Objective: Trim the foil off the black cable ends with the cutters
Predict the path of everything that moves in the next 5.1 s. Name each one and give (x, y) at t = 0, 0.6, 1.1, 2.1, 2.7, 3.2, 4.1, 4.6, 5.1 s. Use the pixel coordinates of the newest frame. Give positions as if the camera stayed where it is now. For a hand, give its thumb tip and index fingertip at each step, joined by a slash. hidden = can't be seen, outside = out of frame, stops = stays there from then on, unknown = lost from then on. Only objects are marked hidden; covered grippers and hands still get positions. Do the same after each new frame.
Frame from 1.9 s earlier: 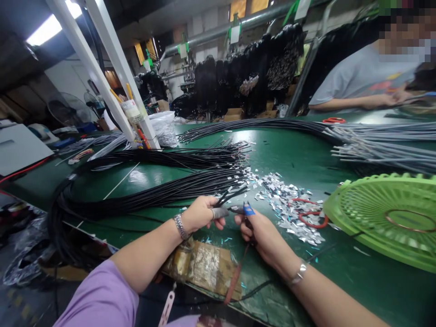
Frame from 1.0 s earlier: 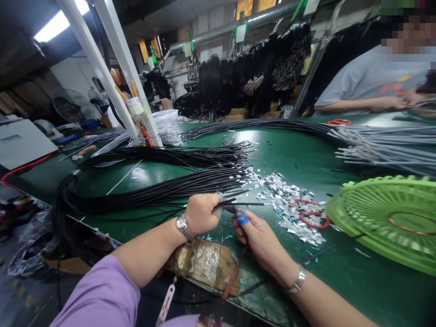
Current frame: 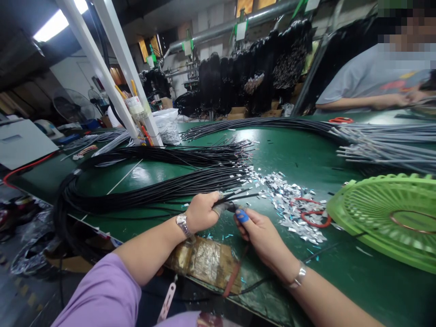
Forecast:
small bunch of black cables: (221, 201) (213, 194) (219, 203) (216, 195) (223, 204) (220, 202) (220, 205) (222, 205) (223, 215)
small cutters with red strap: (239, 217) (246, 217) (249, 219) (263, 209) (255, 215) (254, 213) (254, 214) (255, 212) (253, 217)
left hand: (226, 203)/(222, 207) (229, 201)/(222, 208) (240, 215)/(225, 218) (235, 201)/(222, 206) (235, 214)/(226, 214) (240, 212)/(227, 213) (234, 213)/(228, 212) (228, 211)/(220, 211) (228, 219)/(223, 221)
right hand: (233, 208)/(238, 224) (233, 215)/(233, 212) (245, 221)/(242, 222) (241, 210)/(242, 201) (231, 211)/(239, 214) (232, 216)/(238, 215) (233, 210)/(237, 214) (236, 206)/(240, 214) (237, 219)/(240, 224)

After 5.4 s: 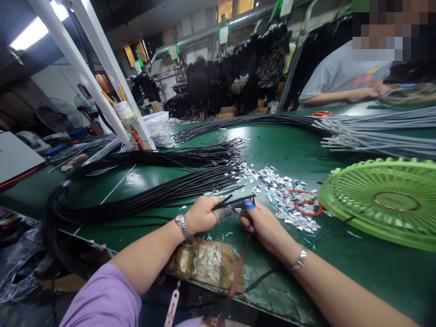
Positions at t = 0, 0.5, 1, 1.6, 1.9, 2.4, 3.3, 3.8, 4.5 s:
small bunch of black cables: (219, 205) (220, 207) (218, 205) (218, 203) (212, 196) (209, 192) (217, 204) (216, 203) (216, 201)
small cutters with red strap: (250, 211) (250, 209) (249, 211) (250, 211) (247, 209) (243, 206) (251, 210) (248, 215) (253, 205)
left hand: (234, 210)/(225, 217) (240, 214)/(230, 217) (238, 210)/(224, 214) (237, 214)/(224, 216) (230, 200)/(221, 207) (224, 198)/(218, 204) (235, 217)/(224, 217) unknown
right hand: (239, 197)/(238, 209) (235, 200)/(239, 214) (228, 209)/(236, 213) (234, 214)/(237, 213) (232, 204)/(235, 214) (235, 207)/(236, 211) (235, 210)/(234, 209) (235, 219)/(233, 218) (237, 208)/(235, 203)

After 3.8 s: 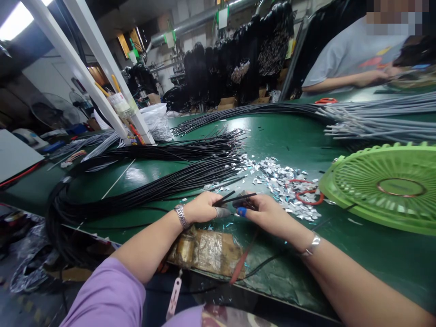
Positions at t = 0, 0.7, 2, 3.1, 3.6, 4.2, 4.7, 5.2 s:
small bunch of black cables: (217, 194) (216, 192) (209, 187) (218, 191) (211, 185) (220, 195) (213, 189) (219, 195)
small cutters with red strap: (249, 205) (254, 196) (241, 200) (246, 193) (251, 195) (247, 198) (257, 192) (247, 197)
right hand: (235, 210)/(234, 209) (238, 199)/(236, 195) (238, 202)/(237, 206) (229, 197)/(233, 201) (234, 195)/(236, 200) (230, 200)/(236, 204) (237, 192)/(242, 197) (227, 199)/(235, 203)

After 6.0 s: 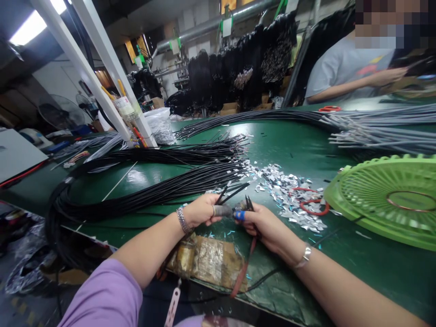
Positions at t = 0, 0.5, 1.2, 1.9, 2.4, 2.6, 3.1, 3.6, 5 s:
small bunch of black cables: (219, 201) (219, 199) (218, 199) (210, 190) (213, 195) stops
small cutters with red strap: (249, 208) (254, 207) (259, 205) (250, 203) (242, 204) stops
left hand: (238, 209)/(226, 212) (238, 207)/(228, 211) (231, 204)/(223, 209) (228, 192)/(219, 200) (230, 199)/(221, 203) (231, 199)/(221, 203) (226, 199)/(220, 203) (226, 203)/(219, 202) (232, 199)/(220, 202)
right hand: (231, 212)/(237, 213) (236, 207)/(238, 209) (235, 205)/(235, 197) (241, 202)/(237, 202) (234, 205)/(234, 207) (234, 205)/(236, 212) (234, 204)/(232, 205) stops

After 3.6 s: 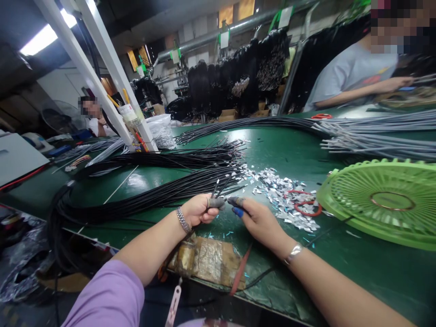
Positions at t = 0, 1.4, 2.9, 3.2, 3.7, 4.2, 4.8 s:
small bunch of black cables: (213, 197) (213, 196) (214, 197) (215, 199) (220, 205) (218, 200) (215, 199)
small cutters with red strap: (240, 206) (241, 206) (239, 208) (252, 203) (250, 204) (248, 200) (235, 207)
left hand: (225, 205)/(218, 204) (230, 200)/(219, 204) (230, 203)/(219, 206) (229, 206)/(222, 207) (236, 219)/(226, 217) (232, 208)/(223, 211) (220, 204)/(217, 205)
right hand: (236, 207)/(229, 209) (235, 207)/(231, 209) (238, 208)/(233, 212) (237, 203)/(236, 194) (233, 204)/(235, 202) (236, 200)/(237, 206) (232, 207)/(238, 221)

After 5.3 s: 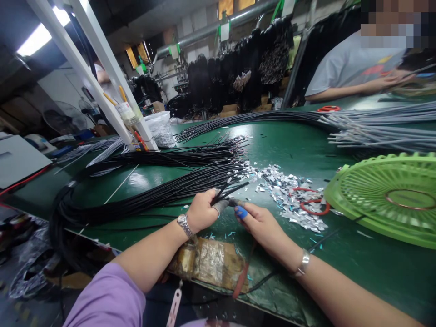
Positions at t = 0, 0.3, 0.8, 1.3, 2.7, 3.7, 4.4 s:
small bunch of black cables: (216, 198) (212, 195) (217, 203) (218, 205) (215, 195) (207, 195) (209, 205)
small cutters with red strap: (238, 206) (234, 206) (250, 209) (258, 206) (272, 195) (249, 212) (234, 227)
left hand: (229, 202)/(219, 206) (233, 198)/(220, 205) (233, 214)/(225, 214) (238, 219)/(227, 219) (231, 203)/(221, 207) (222, 209)/(216, 204) (225, 226)/(218, 214)
right hand: (234, 207)/(241, 221) (233, 209)/(240, 223) (234, 209)/(234, 203) (238, 208)/(239, 205) (255, 188)/(254, 192) (241, 210)/(242, 222) (234, 226)/(236, 238)

